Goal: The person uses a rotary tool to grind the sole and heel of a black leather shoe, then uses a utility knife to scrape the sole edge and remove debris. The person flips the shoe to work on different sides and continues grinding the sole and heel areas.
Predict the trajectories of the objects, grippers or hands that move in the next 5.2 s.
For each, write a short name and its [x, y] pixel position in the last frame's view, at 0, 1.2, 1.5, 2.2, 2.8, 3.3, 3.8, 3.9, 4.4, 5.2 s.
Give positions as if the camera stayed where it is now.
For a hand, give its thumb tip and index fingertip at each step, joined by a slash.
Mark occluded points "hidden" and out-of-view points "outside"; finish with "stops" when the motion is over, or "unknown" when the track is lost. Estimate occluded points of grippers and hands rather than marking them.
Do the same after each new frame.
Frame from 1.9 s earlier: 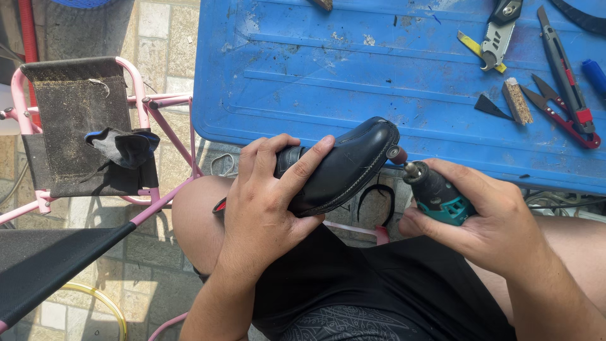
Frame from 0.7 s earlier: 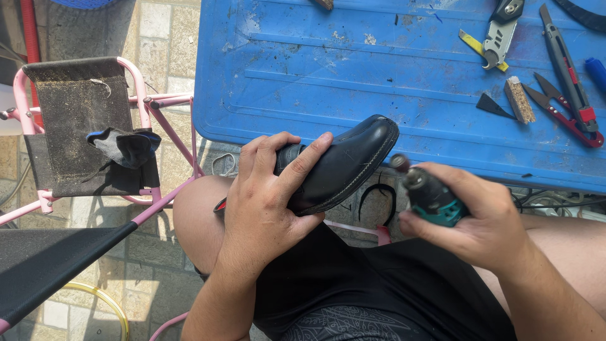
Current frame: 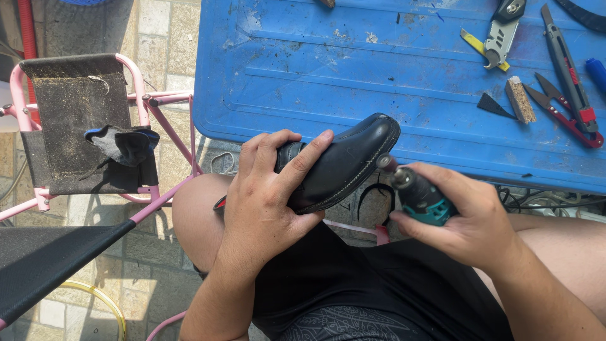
black leather loafer: [327, 172] [326, 172] [325, 171] [331, 147] [334, 121] [344, 127] stops
teal and black rotary tool: [424, 201] [421, 201] [419, 202] [500, 181] [485, 175] [451, 174] [455, 163] [453, 163] [451, 163] [444, 170]
left hand: [324, 208]/[330, 136] [319, 208]/[330, 134] [323, 207]/[330, 134] [331, 176]/[340, 98] [327, 161]/[342, 69] [327, 166]/[353, 76] stops
right hand: [398, 219]/[408, 168] [389, 216]/[399, 167] [389, 216]/[400, 166] [463, 189]/[486, 151] [465, 200]/[485, 137] [430, 192]/[452, 130] [429, 181]/[451, 118] [428, 181]/[449, 117] [426, 183]/[448, 121] [421, 191]/[439, 126]

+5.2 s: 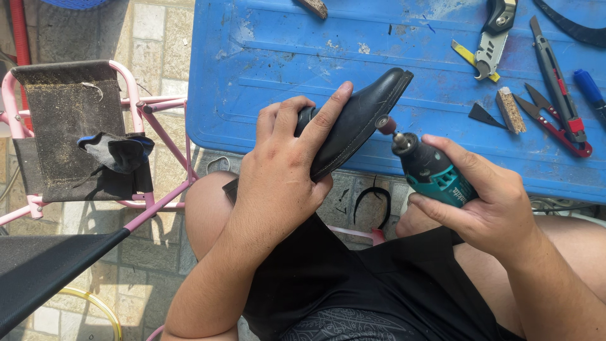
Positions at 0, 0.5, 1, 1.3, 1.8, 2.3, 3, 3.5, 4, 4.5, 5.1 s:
black leather loafer: [336, 137] [336, 137] [336, 138] [336, 138] [335, 137] [335, 137] [322, 139] [319, 141] stops
teal and black rotary tool: [437, 179] [436, 182] [448, 169] [441, 178] [439, 180] [446, 169] [449, 174] [441, 171] [431, 178] [436, 173] [436, 169]
left hand: [324, 173]/[349, 88] [323, 176]/[348, 89] [324, 175]/[349, 90] [322, 173]/[349, 90] [324, 173]/[347, 89] [324, 176]/[347, 90] [328, 171]/[277, 73] [313, 185]/[324, 92] stops
right hand: [415, 199]/[432, 136] [417, 203]/[432, 140] [424, 191]/[444, 128] [418, 200]/[435, 136] [418, 200]/[434, 136] [422, 190]/[444, 126] [423, 197]/[446, 133] [419, 189]/[437, 130] [412, 197]/[424, 137] [412, 193]/[430, 132] [412, 189]/[432, 128]

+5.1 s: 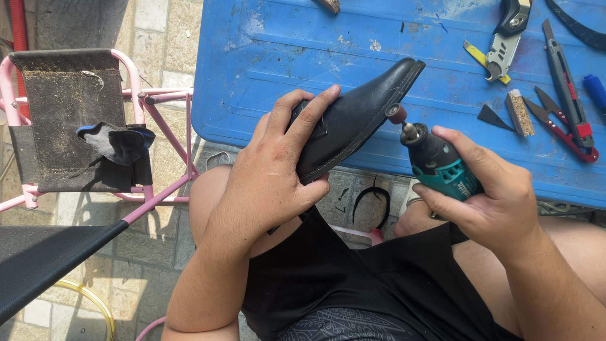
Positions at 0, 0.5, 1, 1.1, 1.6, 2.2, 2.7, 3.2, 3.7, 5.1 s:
teal and black rotary tool: [442, 170] [435, 175] [456, 167] [448, 170] [444, 173] [449, 170] [441, 176] [432, 183] [451, 168] [459, 178]
left hand: [319, 183]/[338, 88] [318, 185]/[336, 90] [319, 185]/[335, 88] [319, 186]/[335, 89] [320, 185]/[336, 89] [325, 185]/[339, 87] [322, 185]/[337, 91] [323, 184]/[339, 87] [321, 186]/[337, 86] [291, 212]/[218, 151]
right hand: [417, 189]/[440, 129] [414, 193]/[433, 134] [429, 185]/[456, 126] [425, 188]/[446, 127] [419, 194]/[441, 131] [422, 192]/[445, 129] [419, 196]/[438, 134] [415, 204]/[427, 144] [423, 189]/[446, 127] [434, 193]/[459, 134]

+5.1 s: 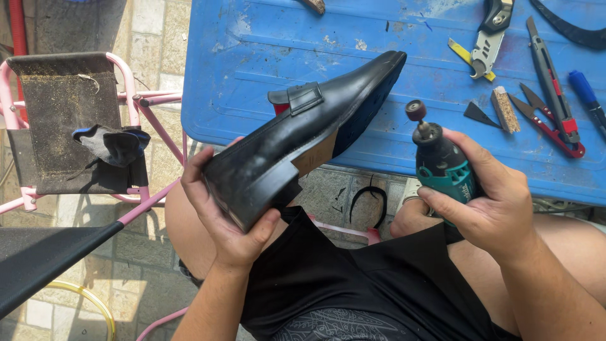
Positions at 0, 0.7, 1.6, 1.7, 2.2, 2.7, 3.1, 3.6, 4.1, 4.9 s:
black leather loafer: [301, 133] [319, 139] [316, 141] stops
teal and black rotary tool: [447, 175] [439, 171] [434, 173] [433, 174] [430, 175] [425, 181] [440, 170] [437, 173] [424, 183] [423, 175]
left hand: [280, 210]/[207, 151] [296, 220]/[251, 166] [289, 221]/[248, 169] [291, 222]/[248, 169] [290, 220]/[248, 169] [290, 221]/[248, 170] [290, 219]/[246, 169] [291, 225]/[249, 173] [289, 222]/[248, 170] [295, 225]/[249, 171]
right hand: [424, 190]/[446, 132] [417, 190]/[436, 132] [412, 194]/[431, 135] [411, 195]/[429, 135] [410, 194]/[430, 136] [406, 201]/[423, 142] [418, 192]/[438, 130] [414, 193]/[436, 134] [406, 205]/[421, 146] [403, 194]/[422, 135]

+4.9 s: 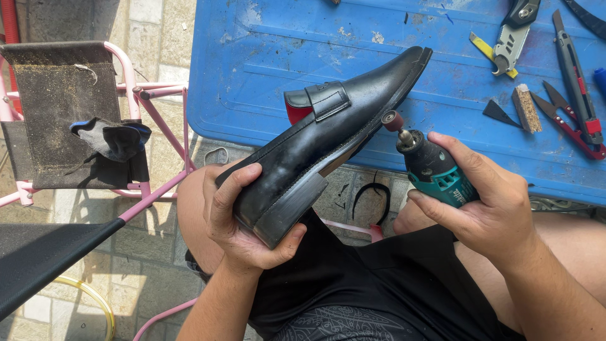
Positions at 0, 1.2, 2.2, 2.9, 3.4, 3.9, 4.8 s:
black leather loafer: [327, 138] [326, 139] [331, 140] [331, 142] [332, 143] [330, 141] [314, 128]
teal and black rotary tool: [437, 175] [431, 180] [441, 181] [436, 187] [438, 188] [451, 182] [469, 176]
left hand: [306, 225]/[258, 170] [309, 229]/[262, 173] [321, 231]/[268, 177] [322, 232]/[268, 179] [321, 233]/[270, 181] [319, 232]/[267, 180] [275, 215]/[241, 159]
right hand: [415, 194]/[438, 134] [409, 198]/[429, 140] [416, 201]/[438, 139] [414, 206]/[434, 147] [414, 207]/[436, 147] [421, 198]/[449, 139] [438, 187]/[476, 129]

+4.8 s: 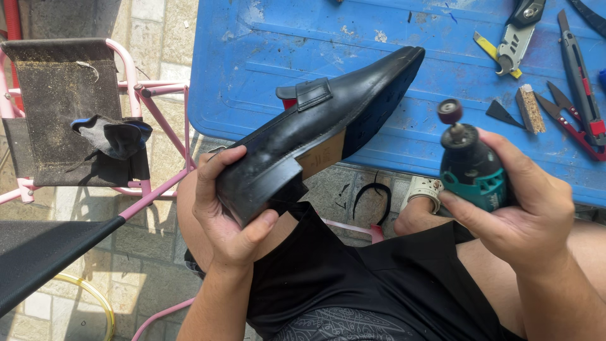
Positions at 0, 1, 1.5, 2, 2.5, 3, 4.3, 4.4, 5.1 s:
black leather loafer: [315, 127] [321, 132] [320, 140] [322, 137] [361, 113] [338, 189] [411, 211] [409, 214] [404, 229]
teal and black rotary tool: [472, 176] [429, 187] [527, 143] [535, 143] [515, 115] [471, 80] [508, 103] stops
left hand: [275, 214]/[242, 157] [275, 216]/[244, 158] [284, 193]/[272, 151] [460, 243]/[436, 156] [361, 141]/[346, 61] [327, 192]/[317, 164] [426, 270]/[349, 143] [424, 268]/[357, 149] [340, 165]/[368, 173]
right hand: [440, 187]/[479, 129] [411, 205]/[427, 148] [570, 127]/[529, 99] [591, 129]/[536, 98] [478, 120]/[525, 68] [452, 101]/[489, 44] [419, 273]/[425, 190] [420, 274]/[426, 191] [420, 287]/[416, 205]

